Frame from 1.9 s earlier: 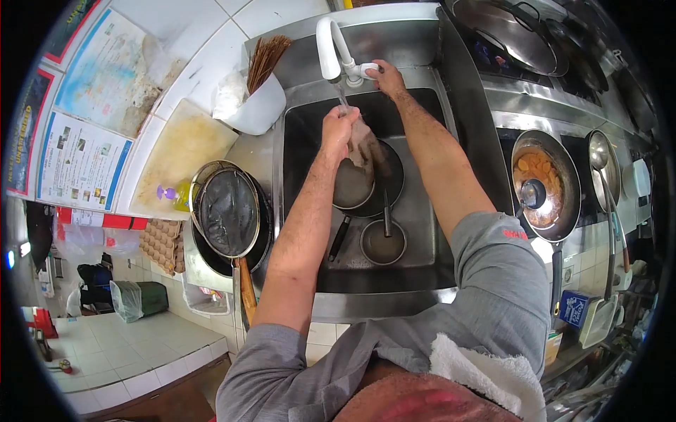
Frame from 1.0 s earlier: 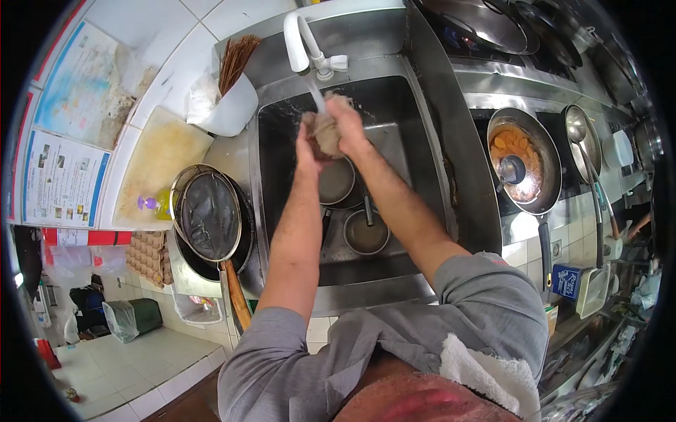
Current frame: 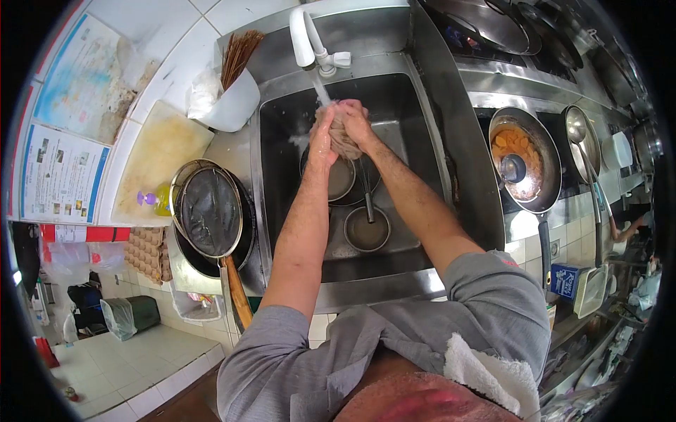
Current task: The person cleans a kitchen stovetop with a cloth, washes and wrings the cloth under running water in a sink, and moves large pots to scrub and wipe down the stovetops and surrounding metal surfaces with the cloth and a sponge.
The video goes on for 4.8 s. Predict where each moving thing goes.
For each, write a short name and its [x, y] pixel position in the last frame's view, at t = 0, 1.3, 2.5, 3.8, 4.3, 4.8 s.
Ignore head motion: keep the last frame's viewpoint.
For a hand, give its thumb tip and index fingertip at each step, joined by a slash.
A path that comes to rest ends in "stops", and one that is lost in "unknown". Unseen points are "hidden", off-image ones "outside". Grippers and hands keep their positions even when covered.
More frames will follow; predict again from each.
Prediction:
beige cleaning cloth: [341, 137] [344, 126] [328, 121] [338, 138] [339, 134] [339, 131]
left hand: [332, 106]/[337, 102] [337, 129]/[336, 116] [315, 107]/[324, 103] [342, 117]/[331, 111] [323, 108]/[318, 115] [333, 104]/[338, 103]
right hand: [338, 105]/[337, 101] [330, 105]/[329, 97] [330, 106]/[329, 103] [321, 138]/[324, 125] [346, 115]/[343, 117] [335, 106]/[333, 97]

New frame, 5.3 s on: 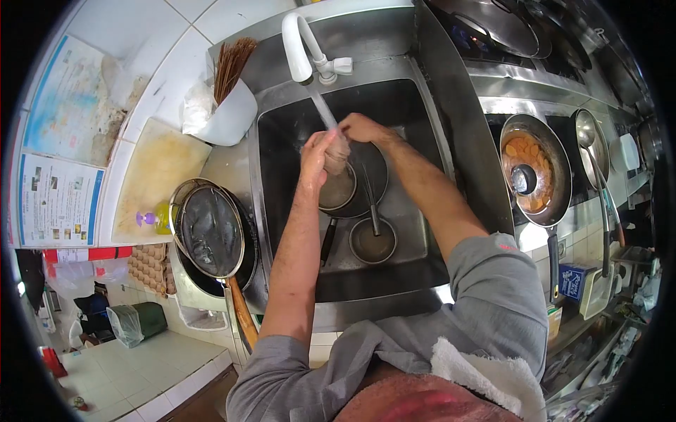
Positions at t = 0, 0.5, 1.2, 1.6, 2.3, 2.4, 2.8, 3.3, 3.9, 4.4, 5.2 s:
beige cleaning cloth: [337, 155] [331, 135] [338, 128] [347, 132] [351, 198] [354, 208] [360, 238] [418, 317] [507, 376] [550, 361] [594, 316]
left hand: [332, 129]/[334, 131] [334, 117]/[330, 121] [347, 113]/[330, 104] [349, 113]/[342, 106] [354, 179]/[352, 170] [353, 186]/[352, 179] [354, 209]/[352, 207] [420, 283]/[418, 270] [489, 374]/[489, 372] [558, 360]/[556, 356] [594, 315]/[602, 308]
right hand: [347, 133]/[337, 130] [351, 86]/[345, 82] [333, 107]/[321, 106] [336, 61]/[344, 49] [349, 209]/[338, 204] [347, 223]/[340, 216] [354, 242]/[358, 228] [406, 355]/[419, 308] [521, 380]/[524, 366] [553, 362]/[553, 356] [582, 313]/[578, 307]

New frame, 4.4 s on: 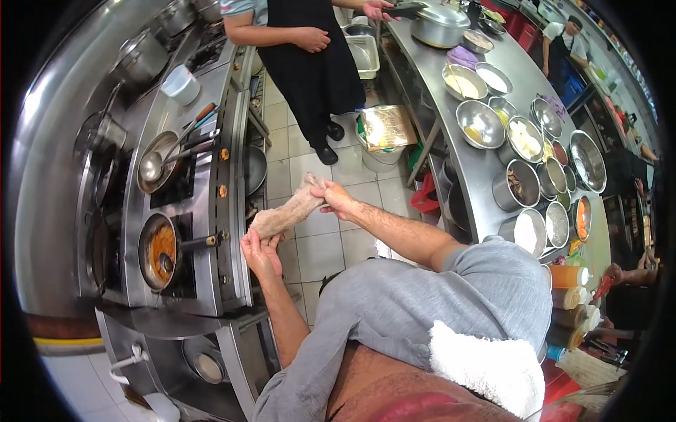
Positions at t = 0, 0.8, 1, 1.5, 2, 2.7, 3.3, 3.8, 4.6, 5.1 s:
beige cleaning cloth: [288, 212] [256, 140] [268, 126] [247, 73] [226, 32] [230, 39] [237, 24] [250, 4] [201, 25] [224, 20]
left hand: [254, 228]/[254, 230] [256, 140]/[250, 127] [264, 121]/[262, 112] [245, 131]/[239, 134] [257, 173]/[260, 177] [255, 121]/[258, 122] [240, 97]/[243, 97] [255, 72]/[258, 73] [279, 57]/[281, 60] [272, 58]/[272, 60]
right hand: [311, 189]/[312, 185] [280, 141]/[284, 142] [267, 118]/[261, 133] [246, 64]/[246, 64] [226, 26]/[222, 30] [232, 40]/[229, 38] [235, 28]/[235, 24] [246, 7]/[246, 4] [203, 24]/[199, 24] [227, 19]/[226, 21]

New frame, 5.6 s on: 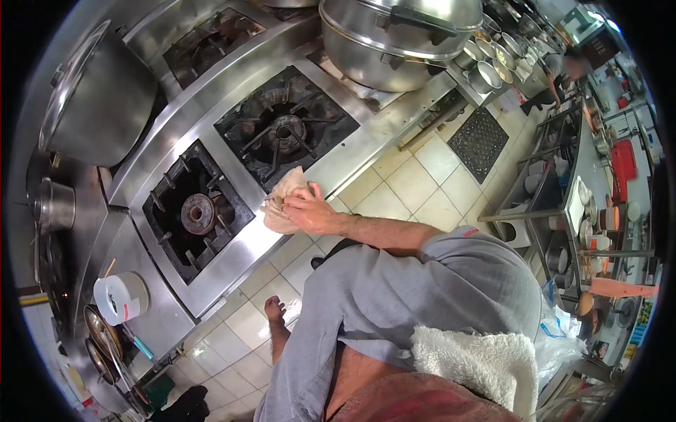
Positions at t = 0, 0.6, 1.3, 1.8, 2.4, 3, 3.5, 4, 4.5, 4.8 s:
beige cleaning cloth: [287, 200] [444, 84] [381, 139] [271, 243] [160, 144] [72, 108] [97, 84] [141, 20] [143, 17] [153, 26]
large lidded steel stockpot: [100, 100] [100, 100] [100, 100] [100, 100] [100, 100] [96, 109] [103, 108] [125, 81] [119, 81] [119, 77]
left hand: [276, 293]/[276, 293] [323, 283]/[323, 283] [320, 287]/[319, 286] [293, 326]/[293, 326] [155, 310]/[155, 310] [60, 157]/[54, 158] [65, 147]/[63, 155] [81, 117]/[78, 127] [80, 116]/[82, 129] [73, 129]/[76, 142]
right hand: [300, 214]/[295, 205] [440, 83]/[440, 76] [382, 146]/[382, 139] [267, 232]/[264, 231] [165, 115]/[155, 120] [59, 94]/[72, 71] [81, 60]/[82, 59] [119, 12]/[118, 13] [125, 10]/[126, 6] [131, 11]/[134, 6]

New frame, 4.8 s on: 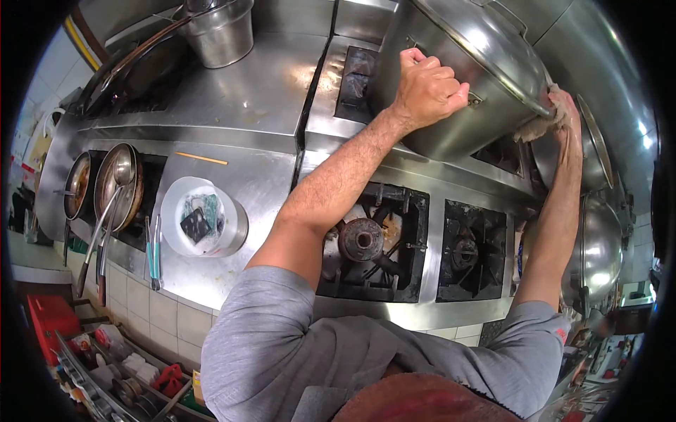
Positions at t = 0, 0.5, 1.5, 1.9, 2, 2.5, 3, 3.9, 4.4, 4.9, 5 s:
beige cleaning cloth: [541, 123] [528, 127] [569, 127] [391, 210] [332, 246] [224, 266] [228, 243] [228, 241] [233, 245] stops
large lidded steel stockpot: [465, 79] [468, 72] [503, 81] [435, 65] stops
soapy green sponge: [206, 209] [206, 209] [206, 209] [206, 209] [206, 209] [206, 209] [194, 198] [315, 107] [340, 43] [336, 47] [323, 45]
left hand: [464, 85]/[444, 93] [433, 32]/[423, 40] [540, 120]/[528, 116] [375, 198]/[392, 184] [319, 236]/[332, 222] [233, 269]/[219, 259] [234, 246]/[220, 239] [233, 240]/[221, 233] stops
right hand: [552, 90]/[551, 85] [552, 93]/[553, 97] [576, 108]/[570, 105] [410, 203]/[403, 184] [348, 227]/[341, 204] [196, 236]/[186, 203] [207, 212]/[199, 193] [313, 118]/[310, 111] [346, 33]/[348, 35] [339, 33]/[340, 35] [329, 45]/[331, 46]

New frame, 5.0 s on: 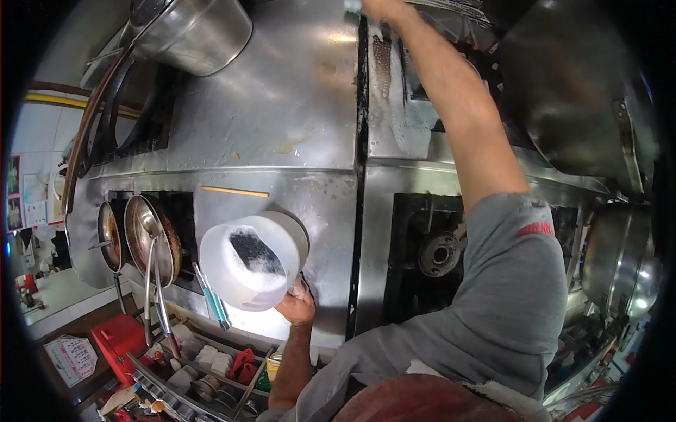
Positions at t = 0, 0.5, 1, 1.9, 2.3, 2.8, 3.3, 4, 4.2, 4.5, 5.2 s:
soapy green sponge: [355, 5] outside [367, 66] [350, 61] [343, 58] [462, 5] outside hidden hidden hidden hidden
right hand: [365, 4]/[367, 5] outside [384, 74]/[371, 63] [322, 13]/[327, 12] [353, 61]/[344, 55] [457, 4]/[464, 5] outside outside outside outside outside

